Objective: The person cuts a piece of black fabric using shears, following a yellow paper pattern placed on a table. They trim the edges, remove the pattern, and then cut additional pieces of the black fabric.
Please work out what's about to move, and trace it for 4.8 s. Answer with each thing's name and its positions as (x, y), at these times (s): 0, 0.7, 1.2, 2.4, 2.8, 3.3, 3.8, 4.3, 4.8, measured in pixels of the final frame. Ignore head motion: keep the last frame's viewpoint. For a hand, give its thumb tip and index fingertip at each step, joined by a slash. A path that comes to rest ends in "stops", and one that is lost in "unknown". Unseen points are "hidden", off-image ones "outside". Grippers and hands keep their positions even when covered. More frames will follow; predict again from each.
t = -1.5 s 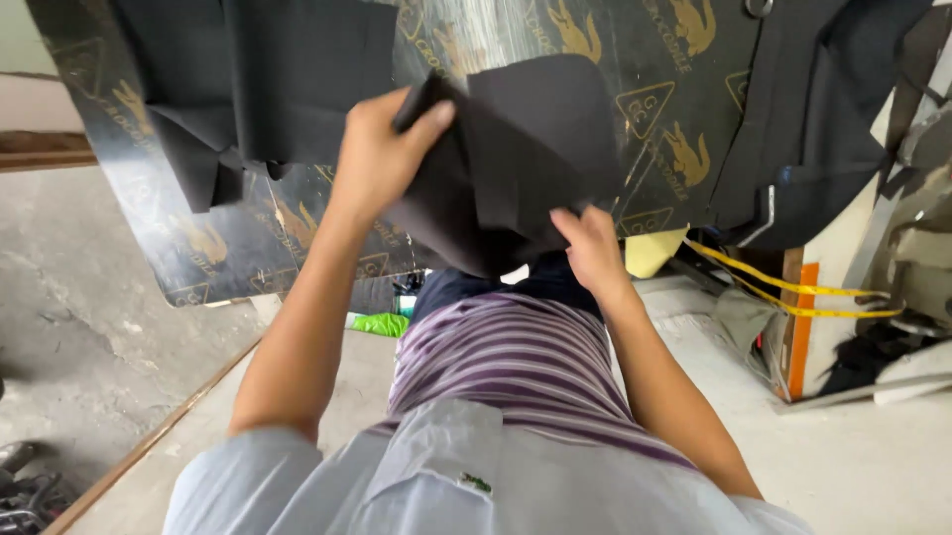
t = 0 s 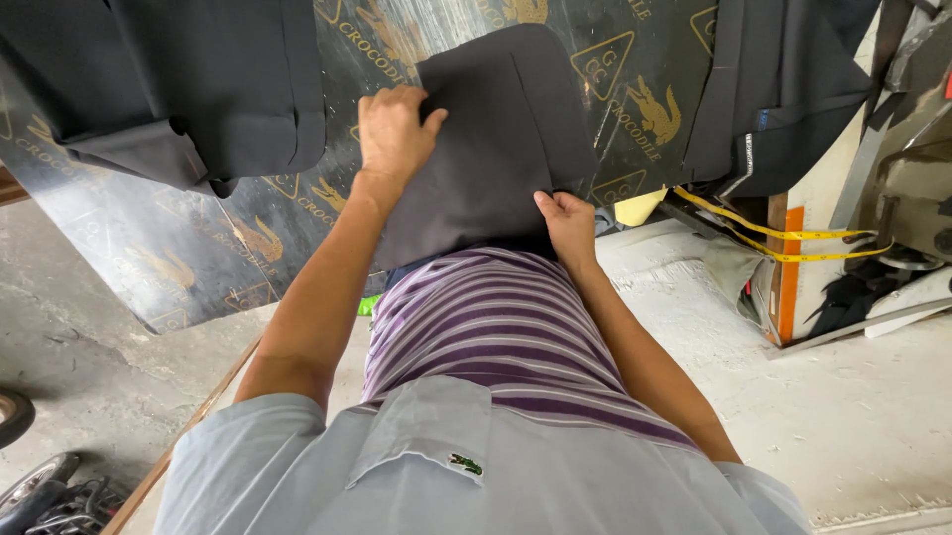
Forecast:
metal tailor's shears: outside outside outside outside outside outside (643, 48) (593, 253) (571, 237)
left hand: (441, 113)/(424, 103) (446, 96)/(433, 99) (444, 76)/(434, 83) (445, 82)/(442, 69) (503, 132)/(477, 85) (523, 139)/(487, 82) (524, 141)/(488, 84) (531, 150)/(498, 89) (528, 150)/(496, 92)
right hand: (539, 196)/(563, 222) (540, 202)/(559, 228) (537, 196)/(543, 219) (541, 193)/(544, 205) (546, 187)/(556, 187) outside (642, 95)/(655, 107) (584, 290)/(605, 302) (557, 276)/(566, 287)

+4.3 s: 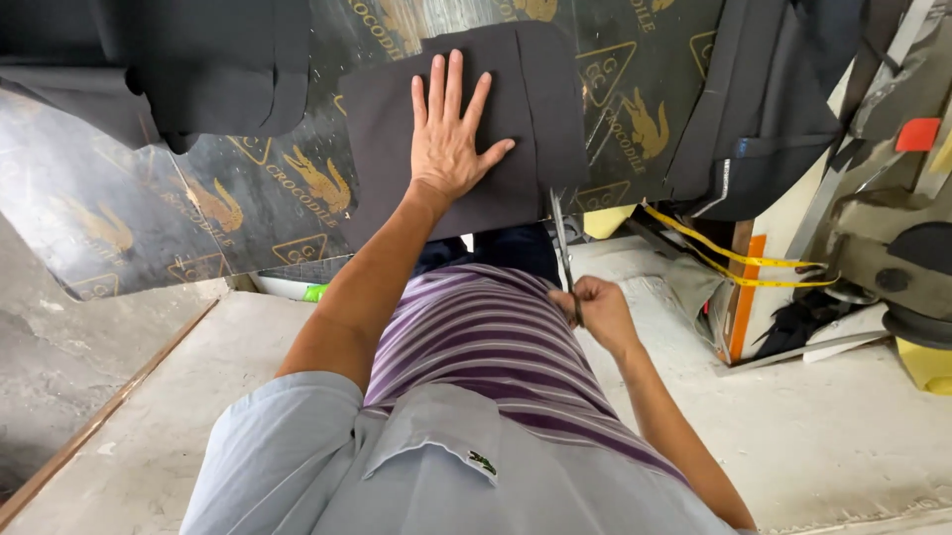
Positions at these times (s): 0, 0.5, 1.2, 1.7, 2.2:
metal tailor's shears: (564, 256) (543, 237) (538, 225) (536, 205) (536, 191)
right hand: (552, 292)/(572, 305) (526, 275)/(535, 286) (518, 263)/(550, 279) (520, 245)/(545, 265) (517, 227)/(544, 247)

